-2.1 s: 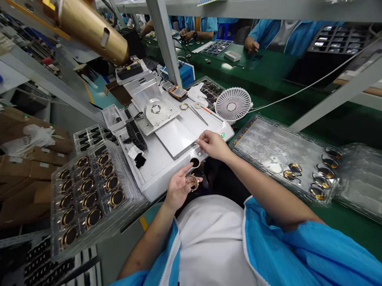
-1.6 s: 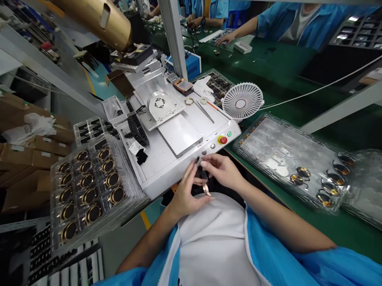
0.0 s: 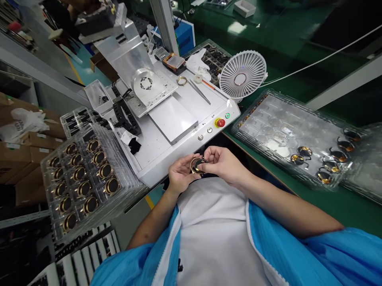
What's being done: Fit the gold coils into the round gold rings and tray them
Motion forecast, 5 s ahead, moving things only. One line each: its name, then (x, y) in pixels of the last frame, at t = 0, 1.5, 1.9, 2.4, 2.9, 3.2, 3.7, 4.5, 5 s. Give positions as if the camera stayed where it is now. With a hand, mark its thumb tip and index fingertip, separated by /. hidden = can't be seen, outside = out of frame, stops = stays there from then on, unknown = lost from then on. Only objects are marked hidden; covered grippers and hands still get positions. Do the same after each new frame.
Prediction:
round gold ring: (196, 166) (199, 168) (194, 165) (185, 166) (189, 163) (191, 164) (306, 148) outside outside
black disc with gold coil: (199, 164) (199, 167) (194, 164) (184, 165) (189, 163) (191, 164) (306, 148) outside outside
left hand: (202, 179)/(193, 156) (201, 179)/(192, 161) (196, 173)/(188, 158) (196, 171)/(181, 151) (199, 168)/(186, 150) (200, 168)/(187, 151) (206, 170)/(202, 154) (206, 175)/(208, 169) (192, 182)/(193, 177)
right hand: (196, 170)/(206, 162) (191, 171)/(203, 168) (187, 168)/(200, 165) (193, 117)/(202, 122) (187, 163)/(200, 163) (188, 162)/(201, 162) (297, 153)/(302, 157) (272, 109)/(271, 107) (239, 107)/(243, 98)

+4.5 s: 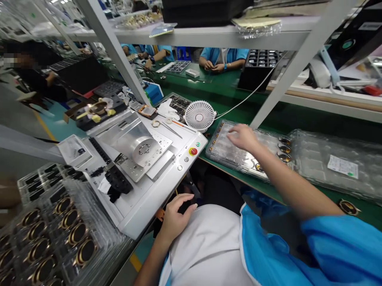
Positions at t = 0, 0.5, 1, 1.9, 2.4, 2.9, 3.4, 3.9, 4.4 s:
round gold ring: (98, 107) (98, 107) (98, 107) (98, 107) (98, 107) (98, 107) (101, 116) (165, 122) hidden
round gold ring: (36, 230) (36, 230) (36, 230) (36, 230) (36, 230) (35, 258) (48, 193) (111, 112) (110, 111)
left hand: (193, 205)/(194, 198) (182, 218)/(182, 211) (183, 217)/(183, 210) (186, 222)/(185, 212) (56, 257)/(45, 246) (44, 252)/(49, 250) (27, 219)/(39, 216) (108, 118)/(112, 120) (131, 145)/(114, 112)
right hand: (229, 135)/(228, 134) (208, 136)/(209, 128) (207, 136)/(207, 131) (227, 148)/(230, 148) unknown

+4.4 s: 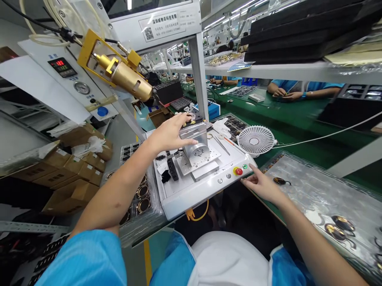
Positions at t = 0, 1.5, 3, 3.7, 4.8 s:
round gold ring: hidden (221, 208) (222, 222) (209, 215) (204, 219)
black disc with gold coil: (279, 181) (281, 178) (227, 193) (217, 194) (211, 190)
round gold ring: (190, 118) (177, 107) hidden hidden hidden
left hand: (197, 144)/(193, 120) (224, 212)/(220, 200) (221, 237)/(220, 193) (207, 224)/(215, 196) (202, 239)/(208, 193)
right hand: (243, 180)/(246, 165) (280, 181)/(277, 178) (229, 193)/(228, 196) (221, 200)/(223, 204) (217, 178)/(224, 182)

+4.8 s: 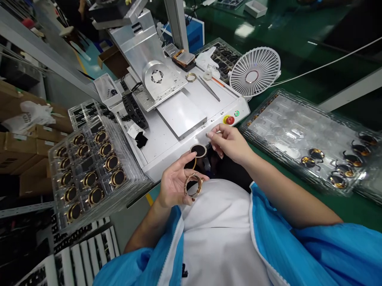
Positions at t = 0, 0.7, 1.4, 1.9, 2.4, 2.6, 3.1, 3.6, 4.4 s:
round gold ring: (192, 186) (213, 177) (210, 176) (202, 165) (202, 168) (202, 169) (202, 169) (202, 170) (194, 165)
black disc with gold coil: (198, 151) (208, 146) (215, 150) (208, 163) (204, 167) (203, 168) (202, 168) (202, 169) (194, 165)
left hand: (191, 208)/(194, 154) (218, 186)/(211, 154) (214, 186)/(216, 163) (205, 177)/(197, 157) (209, 183)/(196, 160) (209, 183)/(195, 160) (205, 182)/(194, 161) (206, 180)/(196, 163) (203, 173)/(186, 151)
right hand: (204, 133)/(212, 137) (206, 155)/(204, 145) (210, 159)/(213, 154) (206, 165)/(214, 165) (202, 171)/(209, 162) (203, 172)/(209, 162) (198, 171)/(208, 161) (197, 170)/(209, 171) (193, 153)/(206, 153)

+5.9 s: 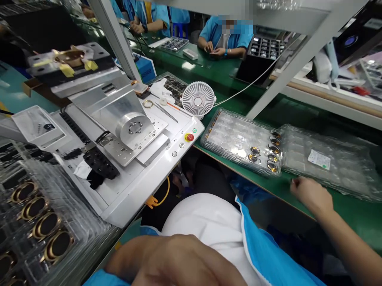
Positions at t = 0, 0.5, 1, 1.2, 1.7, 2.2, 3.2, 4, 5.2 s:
round gold ring: (295, 183) hidden hidden hidden hidden hidden hidden hidden outside
black disc with gold coil: (295, 183) hidden hidden hidden hidden hidden hidden hidden outside
round gold ring: (69, 56) (69, 56) (69, 56) (69, 56) (69, 56) (81, 65) hidden (197, 145) (183, 182)
round gold ring: outside outside outside outside outside (19, 181) (92, 71) (64, 65) hidden

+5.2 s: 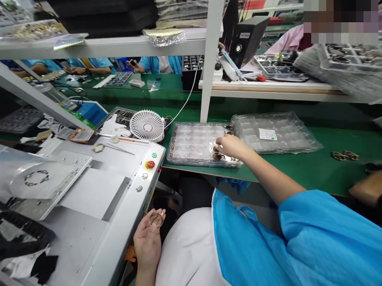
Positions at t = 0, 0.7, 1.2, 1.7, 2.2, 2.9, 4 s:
round gold ring: (156, 219) (169, 216) (167, 235) (153, 236) (151, 245) (162, 237) (146, 238)
black disc with gold coil: (217, 147) (184, 175) (160, 205) (145, 208) (129, 223) (147, 210) (147, 235)
left hand: (155, 222)/(152, 212) (171, 226)/(165, 204) (174, 254)/(157, 209) (149, 248)/(147, 210) (160, 249)/(129, 230) (174, 246)/(147, 222) (155, 248)/(137, 232)
right hand: (218, 148)/(216, 147) (184, 174)/(179, 171) (160, 203)/(150, 206) (134, 189)/(139, 187) (132, 193)/(144, 188) (142, 219)/(144, 214) (144, 246)/(150, 225)

